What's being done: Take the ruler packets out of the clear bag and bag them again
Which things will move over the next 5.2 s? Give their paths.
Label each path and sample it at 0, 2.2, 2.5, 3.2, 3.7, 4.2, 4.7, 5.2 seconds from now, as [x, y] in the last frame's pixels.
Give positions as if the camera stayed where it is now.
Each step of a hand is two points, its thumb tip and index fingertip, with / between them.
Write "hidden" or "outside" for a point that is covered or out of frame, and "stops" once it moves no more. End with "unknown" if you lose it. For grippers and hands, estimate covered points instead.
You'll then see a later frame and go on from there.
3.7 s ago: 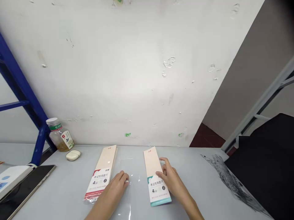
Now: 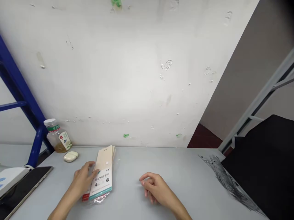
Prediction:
teal-label ruler packet: [103, 173] [134, 168] stops
clear plastic bag: [104, 175] [135, 170] stops
left hand: [98, 167]/[96, 163] [122, 198]/[130, 173] [124, 195]/[125, 169] [122, 177]/[121, 163] stops
right hand: [141, 182]/[140, 183] [147, 178]/[147, 167] [150, 174]/[148, 163] [150, 179]/[153, 164] stops

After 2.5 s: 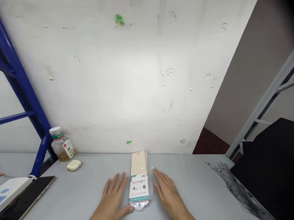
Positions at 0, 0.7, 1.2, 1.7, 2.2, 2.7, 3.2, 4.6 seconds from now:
left hand: [129, 207]/[130, 178] [127, 186]/[125, 171] [126, 186]/[125, 171] [126, 186]/[125, 171] [126, 186]/[125, 171] [126, 187]/[125, 171] [125, 186]/[125, 171] [132, 192]/[134, 182]
right hand: [155, 184]/[153, 171] [156, 189]/[158, 172] stops

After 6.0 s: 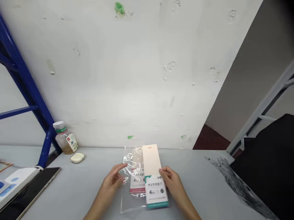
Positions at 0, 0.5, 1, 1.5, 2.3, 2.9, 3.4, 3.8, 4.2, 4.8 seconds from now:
teal-label ruler packet: [154, 176] [167, 173] [168, 200] stops
red-label ruler packet: [137, 174] [137, 174] [137, 174] [142, 170] [141, 179] [144, 179] [168, 174] [167, 175] [166, 167] [166, 167]
clear plastic bag: [132, 178] [116, 179] [112, 173] [112, 173] [112, 173] [112, 173] hidden hidden hidden hidden
clear plastic bag: hidden [140, 173] [140, 173] [141, 173] [140, 181] [137, 179] [111, 179] [112, 177] [112, 170] [112, 170]
left hand: [124, 175]/[128, 165] [112, 175]/[114, 166] [122, 182]/[126, 172] [132, 186]/[138, 177] [133, 180]/[134, 175] [131, 177]/[135, 171] [107, 171]/[112, 167] [106, 172]/[110, 166] [124, 182]/[131, 174] [130, 174]/[128, 174]
right hand: [160, 168]/[161, 177] [172, 172]/[175, 177] [159, 175]/[158, 174] [150, 189]/[148, 180] [149, 174]/[150, 181] [149, 175]/[155, 180] [173, 170]/[175, 169] [175, 173]/[175, 171] [156, 176]/[152, 176] [149, 184]/[146, 178]

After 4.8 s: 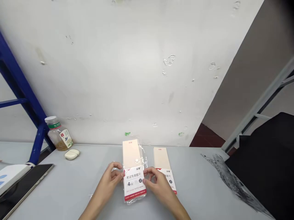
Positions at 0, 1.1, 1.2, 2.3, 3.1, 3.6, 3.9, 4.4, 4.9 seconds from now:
red-label ruler packet: [133, 169] [147, 169] [151, 167] [164, 170] [162, 169] stops
red-label ruler packet: [132, 168] [132, 168] [132, 168] [132, 168] [132, 168] [134, 168] [133, 170] [133, 167] [133, 179]
clear plastic bag: [135, 170] [125, 173] [119, 172] hidden [110, 169] stops
clear plastic bag: hidden hidden [136, 170] [136, 170] [136, 170] [137, 169] [135, 170] [136, 167] [135, 180]
left hand: [126, 171]/[124, 171] [119, 167]/[119, 165] [115, 165]/[115, 163] unknown
right hand: [145, 180]/[143, 175] [153, 165]/[154, 173] [156, 163]/[158, 171] [171, 167]/[170, 167] [156, 169]/[152, 167] [146, 180]/[142, 174] [147, 178]/[143, 175] [143, 184]/[142, 181] [142, 176]/[142, 176]

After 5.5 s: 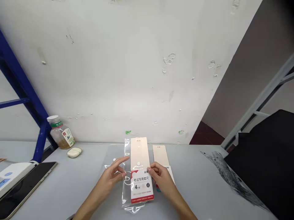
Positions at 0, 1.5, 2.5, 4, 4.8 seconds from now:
teal-label ruler packet: [158, 190] [158, 190] [151, 194] [145, 194] [145, 194]
red-label ruler packet: [162, 188] [162, 188] [150, 191] hidden hidden
red-label ruler packet: [162, 164] [162, 164] [151, 189] hidden hidden
red-label ruler packet: [141, 170] [155, 166] [149, 166] stops
clear plastic bag: [130, 177] [119, 171] [128, 169] stops
left hand: [126, 170]/[129, 158] [115, 166]/[112, 159] [122, 179]/[122, 162] [124, 191]/[124, 166] [124, 187]/[124, 166]
right hand: [148, 166]/[150, 174] [162, 163]/[160, 161] [152, 176]/[154, 161] [146, 197]/[147, 167] unknown

